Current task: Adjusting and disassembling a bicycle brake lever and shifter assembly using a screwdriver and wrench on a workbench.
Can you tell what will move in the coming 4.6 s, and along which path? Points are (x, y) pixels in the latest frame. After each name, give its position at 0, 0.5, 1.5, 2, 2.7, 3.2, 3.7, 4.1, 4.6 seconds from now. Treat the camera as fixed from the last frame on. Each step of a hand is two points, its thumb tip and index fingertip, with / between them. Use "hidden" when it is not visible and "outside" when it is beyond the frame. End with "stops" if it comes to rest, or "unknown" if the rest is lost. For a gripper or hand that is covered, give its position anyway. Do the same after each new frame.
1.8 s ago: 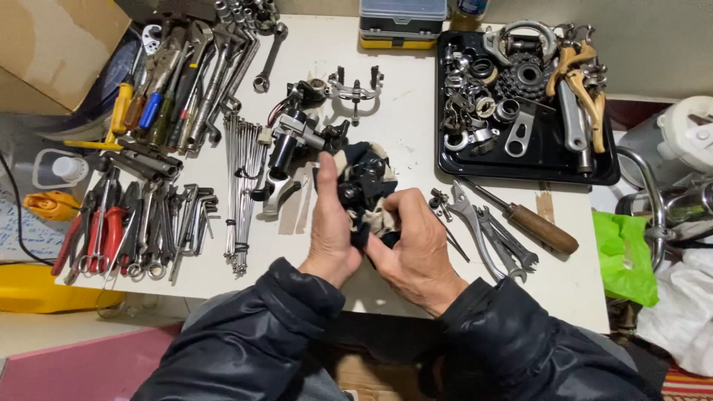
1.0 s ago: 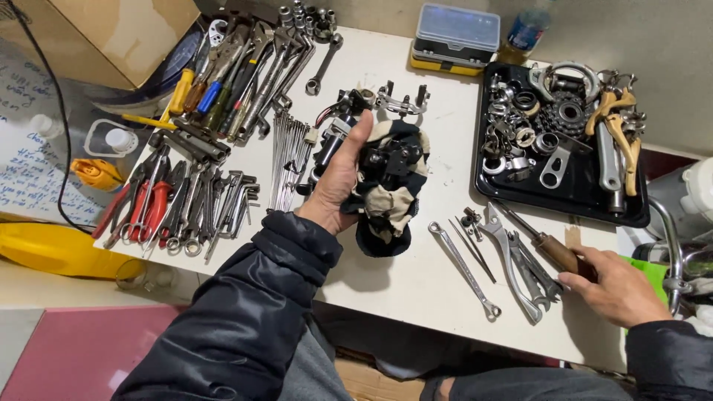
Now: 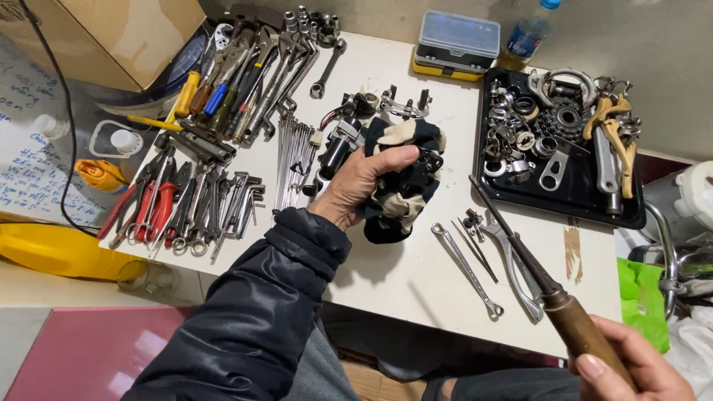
black brake lever assembly: (414, 170) (411, 180) (407, 202) (402, 208) (401, 214) (404, 208) (415, 198) (410, 192) (411, 191)
black and beige striped cloth: (398, 200) (395, 200) (407, 160) (407, 164) (403, 177) (402, 172) (405, 181) (400, 177) (400, 175)
wooden-handled screwdriver: (557, 301) (518, 301) (514, 320) (511, 315) (505, 306) (515, 293) (544, 285) (537, 277) (535, 278)
left hand: (413, 153)/(428, 133) (420, 165)/(435, 142) (425, 193)/(424, 141) (428, 185)/(427, 158) (425, 193)/(415, 173) (431, 187)/(409, 173) (430, 218)/(422, 164) (421, 210)/(405, 157) (417, 209)/(404, 174)
right hand: (582, 358)/(585, 322) (543, 354)/(544, 320) (569, 356)/(494, 347) unknown

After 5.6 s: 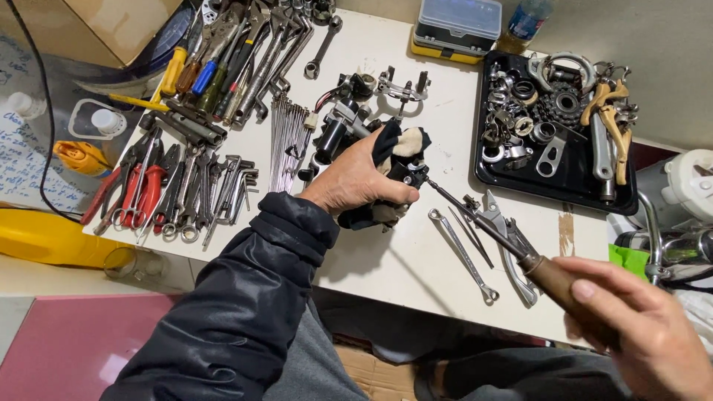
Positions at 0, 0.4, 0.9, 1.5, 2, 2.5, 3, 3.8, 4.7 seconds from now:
black brake lever assembly: (408, 175) (406, 174) (406, 174) (398, 166) stops
wooden-handled screwdriver: (530, 264) (526, 259) (541, 240) (520, 236) (502, 243) (506, 247) (512, 240) (509, 228) (512, 230)
left hand: (414, 195)/(416, 144) (412, 195)/(403, 153) (413, 193)/(412, 150) (406, 187)/(385, 149) (405, 187)/(385, 149) (406, 189)/(393, 154) (406, 188)/(392, 151) (402, 186)/(382, 151) (405, 188)/(390, 153)
right hand: (578, 289)/(556, 266) (591, 278)/(580, 255) (598, 269)/(618, 248) (573, 268)/(580, 245) (530, 290)/(533, 251) (555, 255)/(526, 251) (564, 250)/(551, 246) (562, 255)/(558, 234) (579, 239)/(555, 238)

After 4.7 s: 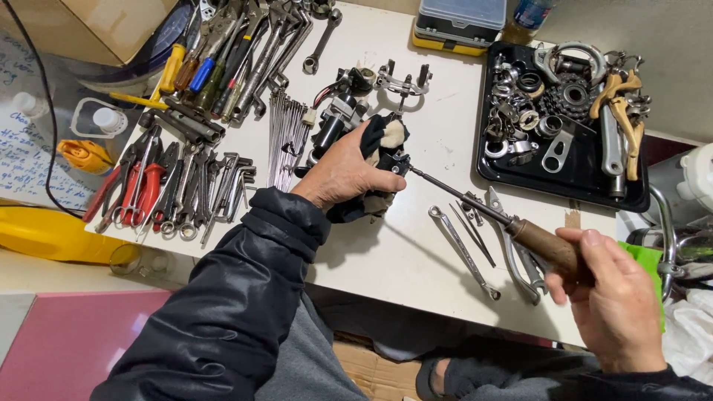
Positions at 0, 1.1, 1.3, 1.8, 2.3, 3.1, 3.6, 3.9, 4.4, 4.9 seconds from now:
wooden-handled screwdriver: (514, 227) (507, 236) (501, 248) (499, 254) (501, 250) (507, 239) (504, 241) (501, 246) (498, 252) (497, 251)
right hand: (583, 237)/(558, 235) (557, 255)/(538, 242) (542, 267)/(517, 249) (535, 262)/(504, 255) (544, 260)/(517, 249) (559, 246)/(537, 246) (542, 268)/(536, 246) (547, 256)/(517, 252) (540, 261)/(510, 254) (540, 260)/(514, 253)

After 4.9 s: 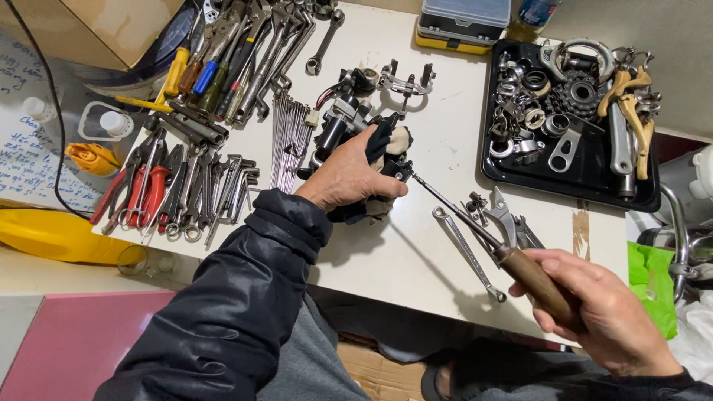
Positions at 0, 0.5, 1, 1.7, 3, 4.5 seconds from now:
black brake lever assembly: (397, 169) (397, 168) (397, 168) (401, 172) (412, 196) hidden
black and beige striped cloth: (387, 149) (387, 148) (387, 148) (391, 154) (386, 231) (397, 179)
wooden-handled screwdriver: (502, 253) (506, 248) (507, 245) (514, 246) (570, 265) (589, 265)
left hand: (402, 189)/(396, 149) (402, 188)/(393, 153) (403, 189)/(394, 137) (409, 191)/(381, 126) (428, 220)/(411, 162) (462, 191)/(456, 196)
right hand: (547, 262)/(520, 255) (548, 263)/(530, 252) (548, 268)/(535, 250) (553, 276)/(548, 251) (605, 297)/(606, 274) (626, 299)/(626, 275)

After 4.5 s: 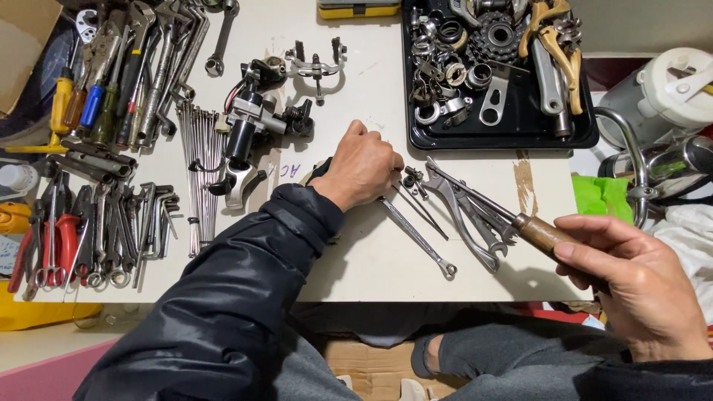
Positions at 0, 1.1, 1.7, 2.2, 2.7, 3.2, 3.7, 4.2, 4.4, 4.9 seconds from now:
black brake lever assembly: hidden hidden (330, 205) (329, 201) (336, 197) (322, 181) (339, 181) (354, 193) (353, 189) (372, 194)
black and beige striped cloth: (321, 173) (321, 173) (323, 181) (319, 210) (317, 226) (297, 191) stops
wooden-handled screwdriver: (521, 223) (511, 217) (469, 226) (456, 236) (455, 234) (432, 231) (382, 232) (373, 241) (373, 241) (377, 246)
left hand: (391, 170)/(387, 177) (382, 168)/(374, 156) (338, 227)/(314, 193) (318, 203)/(305, 172) (350, 216)/(328, 176) (331, 178)/(326, 151) (319, 153)/(347, 150) (334, 161)/(366, 157) (336, 161)/(363, 154) (370, 177)/(364, 158)
right hand: (560, 251)/(558, 225) (552, 245)/(550, 219) (508, 251)/(505, 226) (494, 255)/(490, 230) (492, 254)/(488, 230) (460, 264)/(456, 233) (388, 270)/(387, 237) (369, 276)/(368, 249) (369, 281)/(369, 244) (377, 218)/(395, 181)

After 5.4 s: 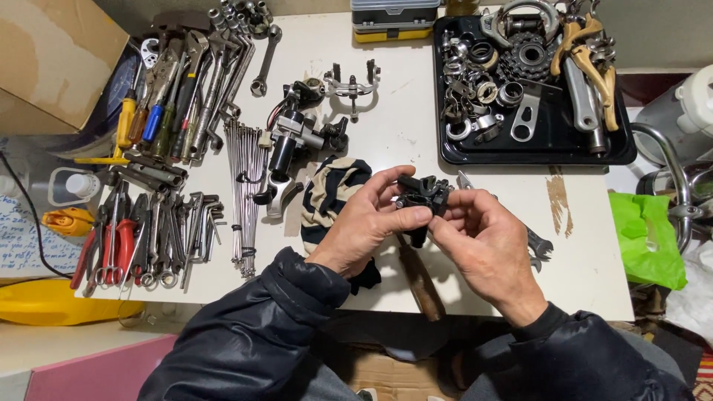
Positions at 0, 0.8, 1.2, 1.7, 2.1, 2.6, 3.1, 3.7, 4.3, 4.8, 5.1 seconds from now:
left hand: (428, 216)/(410, 170) (435, 230)/(416, 165) (442, 237)/(421, 167) (449, 237)/(425, 167) (447, 241)/(427, 171) (448, 242)/(429, 173) (446, 243)/(427, 175) (439, 235)/(423, 171) (407, 188)/(429, 173) (398, 179)/(424, 172) (397, 180)/(422, 175)
right hand: (434, 223)/(443, 202) (450, 205)/(447, 200) (453, 208)/(454, 202) (455, 208)/(456, 203) (457, 210)/(460, 205) (457, 211)/(460, 207) (455, 211)/(460, 207) (463, 209)/(467, 209) (485, 215)/(474, 202) (486, 221)/(473, 196) (484, 222)/(475, 196)

